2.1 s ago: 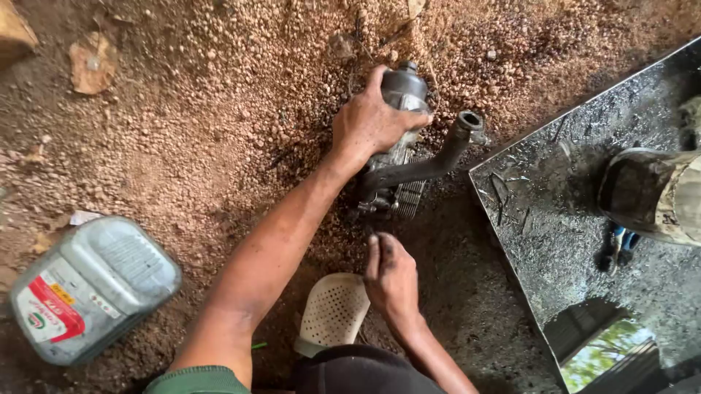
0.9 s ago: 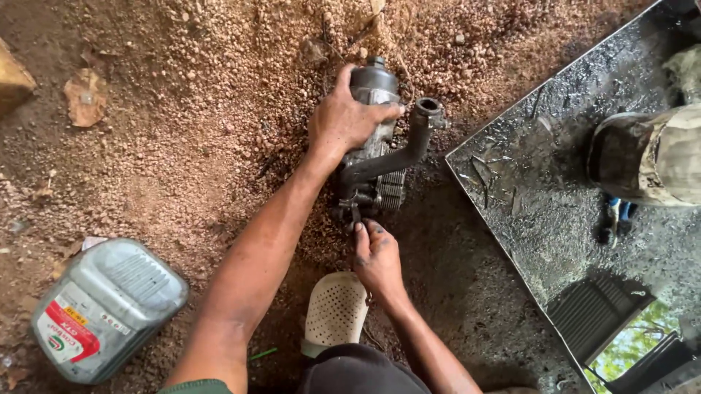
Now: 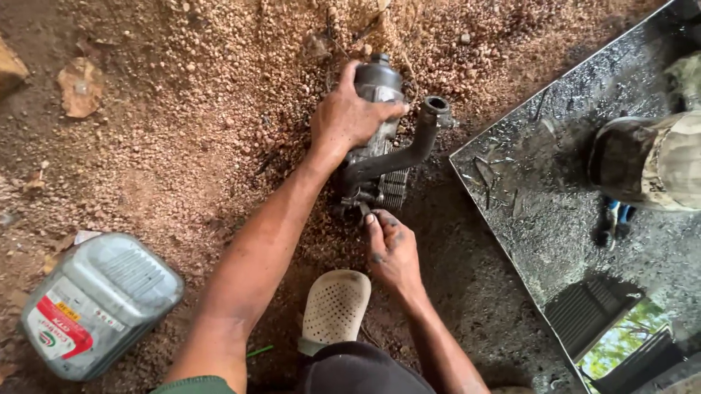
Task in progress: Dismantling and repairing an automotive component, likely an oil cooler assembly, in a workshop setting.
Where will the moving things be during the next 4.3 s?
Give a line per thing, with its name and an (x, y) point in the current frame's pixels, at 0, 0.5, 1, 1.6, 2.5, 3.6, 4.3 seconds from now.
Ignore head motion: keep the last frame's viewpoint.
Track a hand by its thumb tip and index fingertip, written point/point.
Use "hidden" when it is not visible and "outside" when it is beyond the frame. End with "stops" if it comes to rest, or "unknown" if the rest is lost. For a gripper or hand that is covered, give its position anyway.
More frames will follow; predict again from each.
metal oil cooler and filter housing with black hose: (376, 142) (373, 143) (383, 141) (377, 159) (368, 126) (370, 132) (382, 132)
scraper blade with pink handle: (368, 216) (368, 215) (372, 206) (364, 208) (352, 212) (363, 261) (388, 222)
left hand: (401, 106)/(354, 61) (398, 109)/(352, 63) (407, 103)/(373, 54) (394, 109)/(360, 65) (390, 93)/(350, 49) (391, 92)/(355, 68) (376, 123)/(331, 75)
right hand: (371, 216)/(364, 228) (372, 218)/(364, 218) (364, 215)/(363, 219) (369, 236)/(368, 230) (358, 214)/(353, 220) (361, 219)/(349, 231) (391, 228)/(386, 225)

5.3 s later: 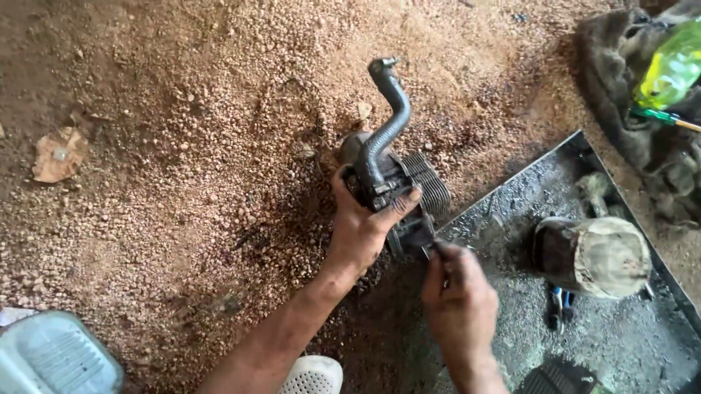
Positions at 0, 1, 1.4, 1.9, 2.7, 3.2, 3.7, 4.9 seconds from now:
metal oil cooler and filter housing with black hose: (389, 184) (392, 183) (396, 183) (386, 181) (394, 181) (393, 183) (387, 181) (382, 199)
scraper blade with pink handle: (440, 252) (445, 255) (425, 258) (413, 257) (477, 277) (517, 241) (432, 255) (444, 286)
left hand: (414, 192)/(365, 149) (412, 196)/(362, 151) (419, 199)/(371, 154) (396, 192)/(360, 162) (415, 218)/(365, 169) (420, 222)/(364, 168) (416, 223)/(362, 170) (376, 208)/(355, 150)
right hand: (435, 259)/(439, 254) (446, 267)/(444, 268) (437, 269)/(435, 278) (414, 272)/(412, 263) (426, 248)/(429, 252) (470, 224)/(457, 222) (428, 263)/(429, 256) (454, 296)/(449, 282)

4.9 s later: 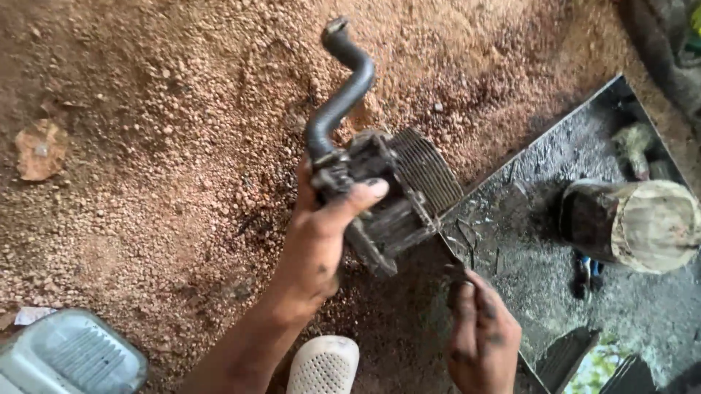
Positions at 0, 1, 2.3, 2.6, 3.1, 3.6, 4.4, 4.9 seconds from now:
metal oil cooler and filter housing with black hose: (383, 188) (379, 191) (352, 206) (346, 210) (331, 213) (314, 209) (318, 220) (318, 225)
scraper blade with pink handle: (457, 276) (424, 248) (414, 253) (433, 253) (418, 247) (336, 247) (351, 238) (353, 250)
left hand: (376, 200)/(351, 134) (369, 188)/(353, 154) (337, 211)/(353, 197) (326, 218)/(349, 204) (293, 218)/(320, 206) (264, 218)/(298, 208) (269, 237)/(296, 221) (266, 241)/(287, 229)
right hand: (468, 287)/(462, 271) (425, 258)/(427, 261) (421, 257)/(423, 257) (435, 263)/(432, 257) (417, 267)/(411, 251) (342, 255)/(337, 246) (359, 244)/(354, 258) (349, 258)/(347, 285)

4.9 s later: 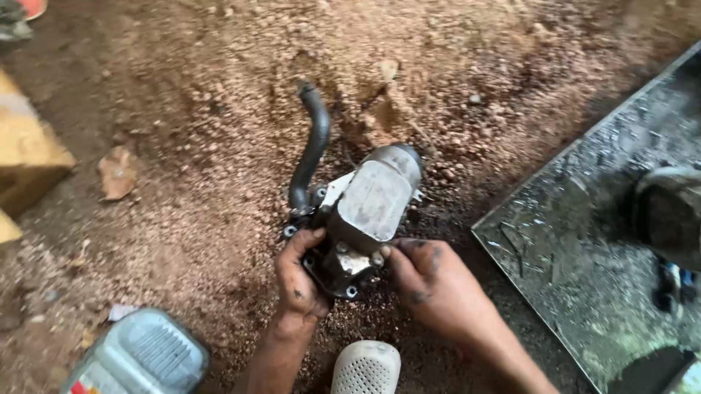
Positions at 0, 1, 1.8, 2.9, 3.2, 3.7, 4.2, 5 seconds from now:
metal oil cooler and filter housing with black hose: (361, 213) (347, 204) (343, 198) (351, 203) (352, 202) (358, 209) (373, 223) (389, 232)
scraper blade with pink handle: (393, 244) (385, 220) (379, 235) (380, 242) (379, 243) (459, 277) (377, 310) (447, 345)
left hand: (308, 231)/(330, 217) (295, 231)/(341, 220) (297, 251)/(313, 227) (302, 225)/(331, 213) (303, 232)/(332, 220) (313, 224)/(344, 208) (335, 233)/(345, 212) (366, 255)/(349, 207)
right hand: (387, 253)/(388, 281) (385, 226)/(376, 225) (386, 245)/(379, 236) (383, 243)/(380, 241) (385, 244)/(381, 243) (424, 289)/(403, 261) (382, 329)/(375, 316) (401, 332)/(404, 310)

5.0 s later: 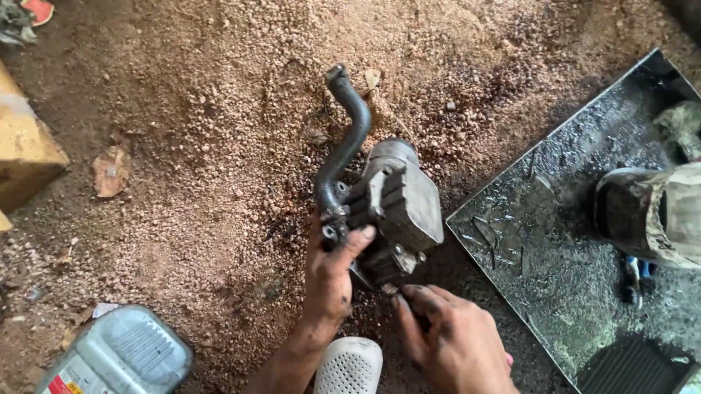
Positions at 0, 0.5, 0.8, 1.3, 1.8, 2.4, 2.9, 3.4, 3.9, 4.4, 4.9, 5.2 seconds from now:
metal oil cooler and filter housing with black hose: (383, 213) (389, 209) (395, 210) (394, 207) (370, 189) (371, 209) (367, 210) (359, 207) (331, 211) (331, 208) (338, 204) (339, 206)
scraper blade with pink handle: (438, 317) (363, 323) (437, 288) (391, 310) (468, 285) (483, 306) (460, 245) (450, 255) (368, 246) (366, 246) hidden hidden
left hand: (362, 233)/(347, 193) (383, 246)/(369, 202) (386, 245)/(372, 190) (393, 238)/(375, 169) (371, 251)/(391, 236) (370, 252)/(391, 247) (347, 254)/(372, 241) (332, 259)/(333, 223) (310, 272)/(300, 218) (318, 272)/(305, 220) (316, 268)/(308, 218) (302, 274)/(316, 227)
right hand: (395, 306)/(398, 288) (379, 331)/(365, 337) (439, 302)/(441, 284) (398, 332)/(391, 315) (463, 294)/(465, 289) (442, 288)/(439, 272) (419, 257)/(396, 238) (417, 251)/(408, 235) (365, 248)/(356, 251) (365, 248)/(357, 248) (362, 252)/(348, 247) (369, 251)/(356, 242)

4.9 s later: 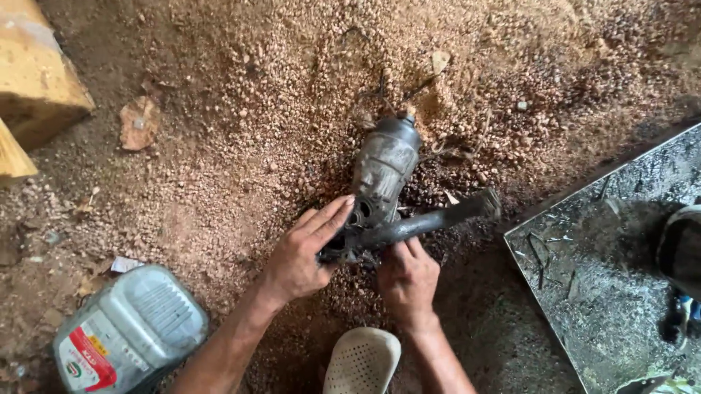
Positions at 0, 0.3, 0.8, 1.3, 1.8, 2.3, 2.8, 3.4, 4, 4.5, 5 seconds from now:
metal oil cooler and filter housing with black hose: (379, 192) (380, 194) (378, 195) (378, 190) (397, 197) (399, 198) (391, 197) (401, 213) (423, 204) stops
scraper blade with pink handle: hidden hidden hidden (455, 270) (495, 246) (488, 243) (453, 253) (383, 297) (349, 238) (327, 238) (345, 248)
left hand: (345, 257)/(347, 203) (328, 261)/(355, 215) (336, 251)/(350, 210) (327, 254)/(354, 217) (342, 253)/(376, 227) (349, 256)/(377, 230) (339, 264)/(375, 217) (386, 295)/(392, 287) (384, 249)/(385, 238) (373, 245)/(376, 243) (400, 249)/(404, 243)
right hand: (396, 246)/(380, 238) (407, 246)/(395, 235) (405, 251)/(392, 256) (470, 286)/(466, 274) (468, 261)/(442, 240) (459, 255)/(436, 240) (462, 265)/(456, 249) (400, 331)/(400, 316) (385, 262)/(392, 237) (396, 252)/(393, 236) (399, 251)/(395, 233)

